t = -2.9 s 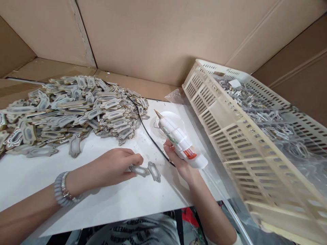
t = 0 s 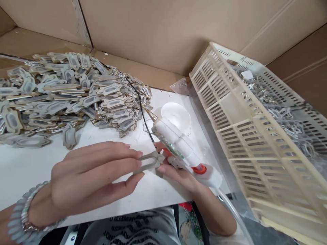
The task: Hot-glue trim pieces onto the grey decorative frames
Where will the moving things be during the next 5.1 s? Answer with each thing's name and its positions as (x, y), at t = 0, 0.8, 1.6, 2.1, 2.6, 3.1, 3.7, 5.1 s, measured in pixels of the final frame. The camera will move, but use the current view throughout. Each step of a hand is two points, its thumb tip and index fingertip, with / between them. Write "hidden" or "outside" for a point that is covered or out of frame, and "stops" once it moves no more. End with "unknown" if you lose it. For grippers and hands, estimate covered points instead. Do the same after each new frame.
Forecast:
white hot glue gun: (180, 146) (185, 151) (169, 162) (167, 162) (167, 162) (167, 162) (182, 146) (194, 133)
grey decorative frame with translucent insert: (148, 162) (149, 184) (110, 135) (107, 135) (108, 135) (108, 135) (105, 124) hidden
right hand: (153, 163)/(161, 159) (154, 178)/(155, 169) (156, 163)/(158, 170) (156, 165)/(157, 170) (159, 159)/(157, 171) (160, 159)/(159, 171) (162, 151)/(172, 161) (174, 138)/(179, 148)

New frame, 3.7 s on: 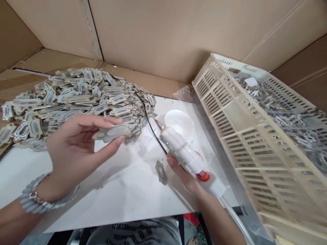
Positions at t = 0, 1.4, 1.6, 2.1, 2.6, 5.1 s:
white hot glue gun: (186, 153) (197, 141) (198, 140) (174, 158) (169, 160) hidden
grey decorative frame with translucent insert: (161, 172) (163, 176) (161, 169) (128, 130) (124, 132) (155, 176)
left hand: (121, 137)/(111, 131) (160, 171)/(171, 170) (159, 167)/(167, 162) (129, 134)/(129, 135) (128, 137)/(127, 138) (154, 164)/(160, 166)
right hand: (166, 157)/(175, 168) (177, 145)/(183, 155) (178, 144)/(182, 153) (167, 160)/(172, 169) (168, 163)/(167, 170) unknown

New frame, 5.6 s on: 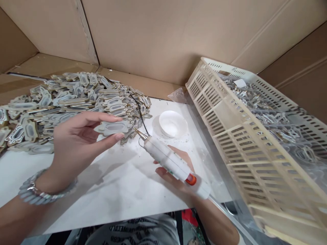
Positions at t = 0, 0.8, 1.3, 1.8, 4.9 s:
white hot glue gun: (172, 162) (164, 162) (164, 162) (166, 158) (197, 151)
grey decorative frame with translucent insert: (114, 127) (115, 134) (114, 135) (115, 136) hidden
left hand: (123, 132)/(117, 120) (124, 138)/(122, 127) (123, 138)/(120, 127) (123, 139)/(120, 130) unknown
right hand: (155, 167)/(158, 169) (152, 167)/(160, 172) (154, 166)/(160, 171) (156, 162)/(164, 167) (298, 142)/(301, 140)

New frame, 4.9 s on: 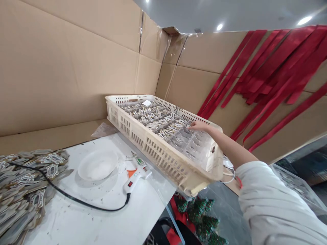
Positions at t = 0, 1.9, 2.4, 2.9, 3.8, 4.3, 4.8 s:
grey decorative frame: hidden hidden (188, 112) outside outside outside outside
grey decorative frame: hidden hidden hidden hidden hidden outside (109, 238)

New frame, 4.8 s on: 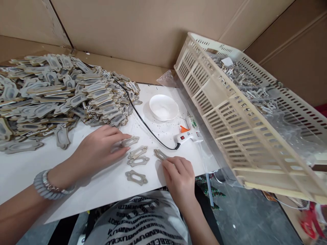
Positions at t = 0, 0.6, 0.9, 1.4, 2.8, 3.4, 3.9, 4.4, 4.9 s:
grey decorative frame: (130, 142) (132, 139) (131, 140) (128, 146) (124, 158) stops
grey decorative frame: (138, 152) (137, 150) (137, 150) (135, 152) (125, 158) stops
grey decorative frame: (138, 161) (141, 157) (141, 156) (143, 149) (140, 153) stops
grey decorative frame: (136, 178) (140, 167) (142, 165) hidden (149, 155) stops
grey decorative frame: (161, 156) (158, 153) (158, 153) (158, 147) (157, 155) stops
left hand: (126, 146)/(132, 140) (128, 157)/(136, 157) (126, 152)/(133, 152) (128, 159)/(136, 161) (54, 100)/(60, 94) (51, 99)/(58, 93) (50, 99)/(57, 93) (55, 101)/(62, 95) (62, 102)/(67, 95)
right hand: (167, 162)/(160, 164) (152, 169)/(141, 167) (147, 166)/(139, 160) (149, 161)/(136, 159) (90, 184)/(82, 172) (100, 203)/(107, 171) (106, 203)/(111, 176) (125, 201)/(123, 195) (131, 187)/(127, 190)

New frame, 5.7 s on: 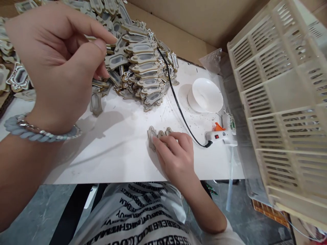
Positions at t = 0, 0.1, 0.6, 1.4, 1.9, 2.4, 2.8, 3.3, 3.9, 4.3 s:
grey decorative frame: (161, 138) (161, 138) (161, 138) (161, 138) (161, 138) (161, 138) (161, 138) (161, 138) (161, 138) (169, 140)
left hand: (102, 49)/(113, 40) (101, 49)/(113, 41) (100, 38)/(111, 37) (140, 96)/(146, 98) (143, 100)/(148, 103) (145, 99)/(147, 102) (144, 99)/(146, 101) (165, 166)/(162, 168) (160, 195)/(171, 186) (160, 150)/(167, 153)
right hand: (157, 141)/(152, 139) (156, 141)/(152, 139) (152, 148)/(153, 139) (122, 178)/(125, 154) (154, 179)/(154, 164) (166, 178)/(169, 162) (178, 176)/(176, 169) (187, 175)/(183, 173) (185, 148)/(180, 147) (177, 138)/(174, 134)

